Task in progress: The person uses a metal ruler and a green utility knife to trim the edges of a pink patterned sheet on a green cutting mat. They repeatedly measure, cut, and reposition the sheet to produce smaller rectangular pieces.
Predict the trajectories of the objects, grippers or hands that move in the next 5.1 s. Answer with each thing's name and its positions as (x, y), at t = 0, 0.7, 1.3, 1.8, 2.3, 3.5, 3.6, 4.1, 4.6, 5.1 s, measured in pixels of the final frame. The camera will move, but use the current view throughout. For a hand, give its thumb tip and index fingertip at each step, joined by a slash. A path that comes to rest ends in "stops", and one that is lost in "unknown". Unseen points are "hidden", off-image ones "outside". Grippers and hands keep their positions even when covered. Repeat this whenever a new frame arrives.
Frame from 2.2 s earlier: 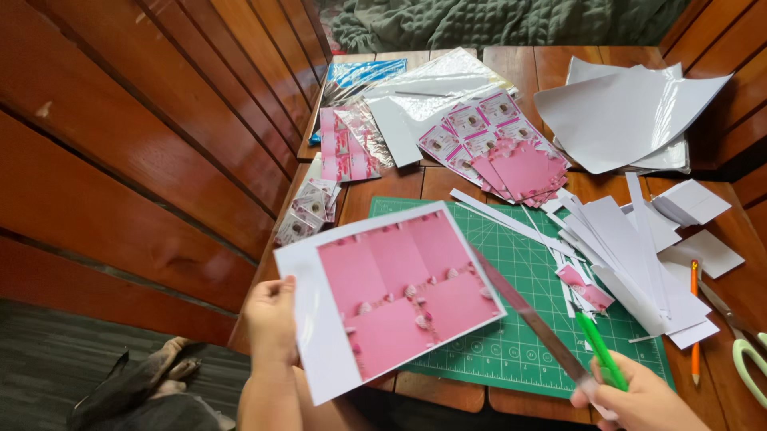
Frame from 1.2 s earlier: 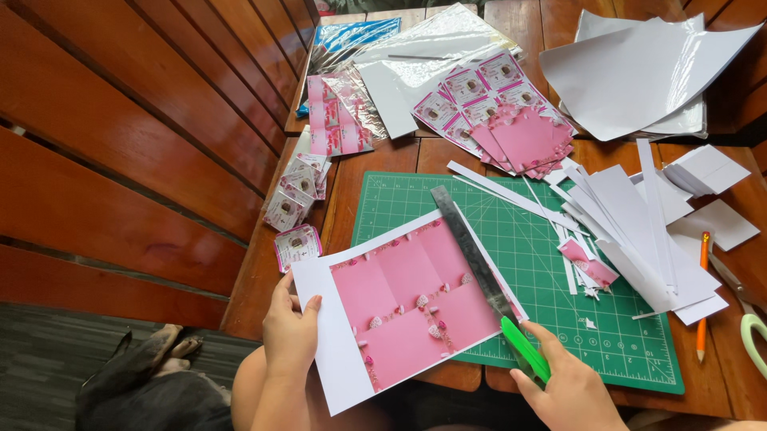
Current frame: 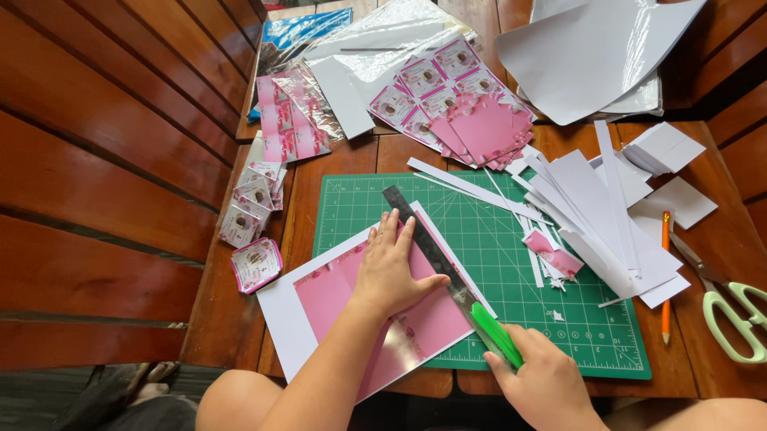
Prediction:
metal ruler: (442, 267) (452, 272) (452, 274) stops
green utility knife: (496, 334) (493, 344) (493, 348) (496, 354) (496, 356) stops
right hand: (490, 357)/(501, 326) (490, 362)/(500, 332) (489, 364)/(500, 332) (493, 369)/(501, 334) stops

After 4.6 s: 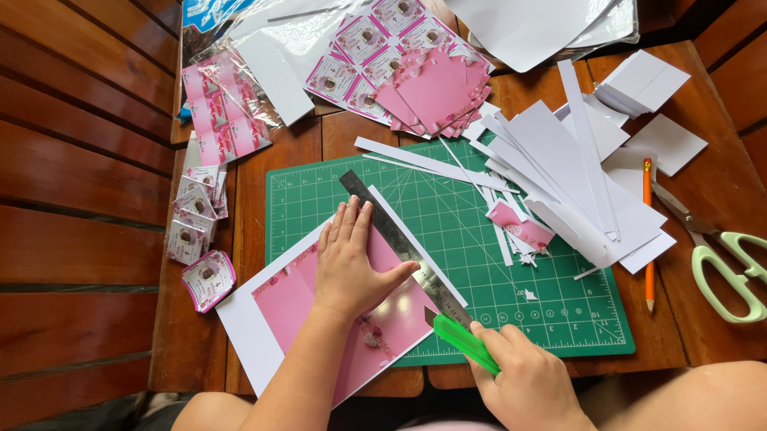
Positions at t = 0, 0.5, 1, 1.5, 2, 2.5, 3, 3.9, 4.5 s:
green utility knife: (465, 342) (464, 342) (477, 339) (396, 207) (377, 199) (384, 217) (452, 301) (477, 271) (469, 273)
left hand: (415, 265)/(366, 203) (416, 264)/(367, 203) (436, 292)/(372, 209) (436, 302)/(373, 211) (438, 297)/(377, 206) (429, 293)/(377, 208) (443, 296)/(371, 205) stops
right hand: (472, 358)/(475, 322) (472, 359)/(476, 322) (467, 360)/(479, 323) (412, 229)/(395, 187) (392, 220)/(378, 190) (392, 227)/(384, 208) (476, 326)/(458, 292) (457, 306)/(482, 292) (464, 303)/(480, 307)

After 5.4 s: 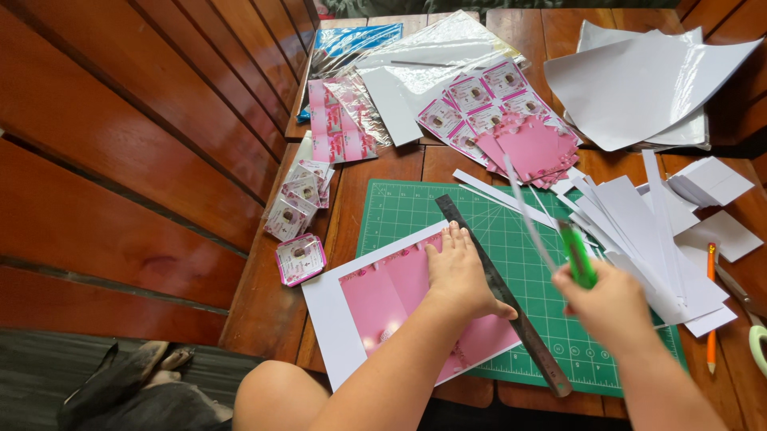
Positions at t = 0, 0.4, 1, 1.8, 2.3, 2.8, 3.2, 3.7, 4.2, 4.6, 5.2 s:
pink patterned sheet: (411, 306) (414, 310) (416, 310) (408, 331) (417, 284) (436, 298) (441, 298) (437, 301) stops
metal ruler: (499, 289) (502, 291) (497, 281) (512, 284) (582, 234) (493, 295) (489, 286) (497, 287) stops
green utility knife: (576, 254) (618, 167) (547, 326) (581, 330) (663, 325) (549, 329) (543, 338) (535, 348) (536, 353) stops
thin white paper strip: (530, 219) (543, 162) (539, 155) stops
left hand: (518, 320)/(465, 228) (518, 316)/(467, 230) (457, 280)/(421, 231) (427, 241)/(411, 246) (363, 326)/(353, 324) (426, 370)/(427, 365) outside/(505, 425) (489, 282)/(464, 232) (500, 291)/(459, 230) stops
right hand: (554, 274)/(558, 278) (591, 192)/(603, 182) (534, 361)/(559, 330) (554, 369)/(553, 362) (612, 345)/(605, 306) (537, 356)/(523, 331) (530, 371)/(529, 331) (530, 368)/(527, 332) (534, 371)/(530, 331) stops

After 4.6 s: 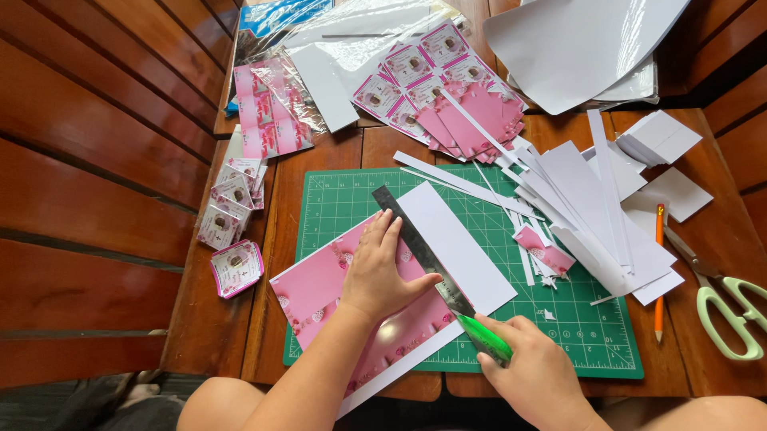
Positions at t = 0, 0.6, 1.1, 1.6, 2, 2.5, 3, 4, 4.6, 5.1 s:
green utility knife: (483, 336) (483, 340) (480, 342) (480, 343) (476, 350) (471, 350) stops

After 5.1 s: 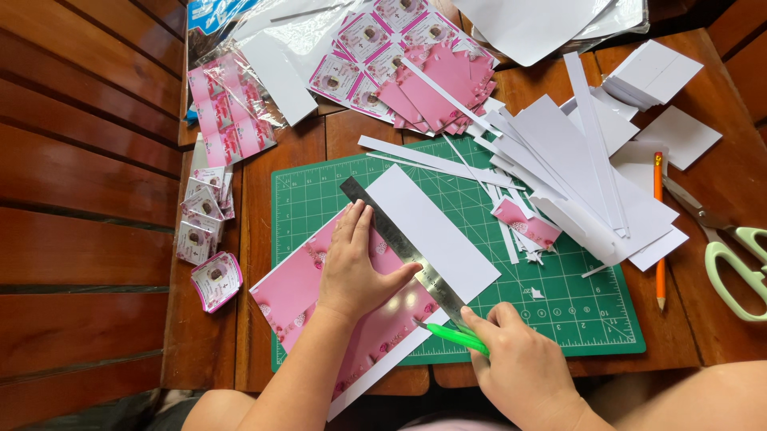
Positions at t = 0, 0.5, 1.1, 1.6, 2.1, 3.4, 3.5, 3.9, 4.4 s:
green utility knife: (455, 338) (456, 337) (456, 338) (477, 318) (388, 197) (413, 258) (437, 283) (521, 326) (470, 233)
left hand: (417, 266)/(368, 208) (417, 266)/(367, 207) (417, 266)/(368, 208) (436, 285)/(367, 205) (436, 288)/(369, 206) (432, 287)/(371, 208) (440, 285)/(368, 204) (439, 286)/(366, 204) (434, 288)/(366, 207)
right hand: (477, 353)/(465, 312) (477, 354)/(466, 312) (476, 353)/(465, 312) (464, 333)/(467, 300) (398, 217)/(388, 188) (442, 268)/(413, 251) (452, 295)/(438, 269) (552, 344)/(522, 310) (463, 287)/(493, 265)

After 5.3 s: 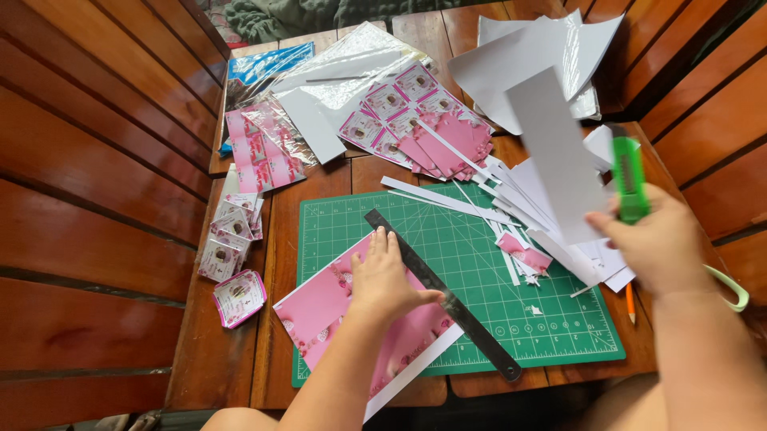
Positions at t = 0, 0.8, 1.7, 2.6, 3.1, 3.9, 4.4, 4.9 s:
pink patterned sheet: (367, 321) (372, 324) (360, 337) (378, 308) (382, 305) stops
metal ruler: (441, 291) (433, 283) (441, 292) (422, 277) (428, 276) (435, 276) stops
green utility knife: (628, 177) (476, 315) (502, 315) (464, 298) (470, 293) (498, 314) stops
wide white paper strip: (557, 156) (561, 201) stops
left hand: (450, 300)/(392, 231) (369, 295)/(323, 262) (313, 294)/(308, 296) (341, 318)/(308, 295) (434, 283)/(388, 226) (440, 279)/(389, 221) stops
right hand: (591, 220)/(610, 213) (485, 356)/(503, 344) (502, 356)/(504, 347) (465, 324)/(460, 302) (476, 320)/(464, 304) (497, 341)/(488, 329) (497, 338)/(488, 331) (500, 338)/(497, 339)

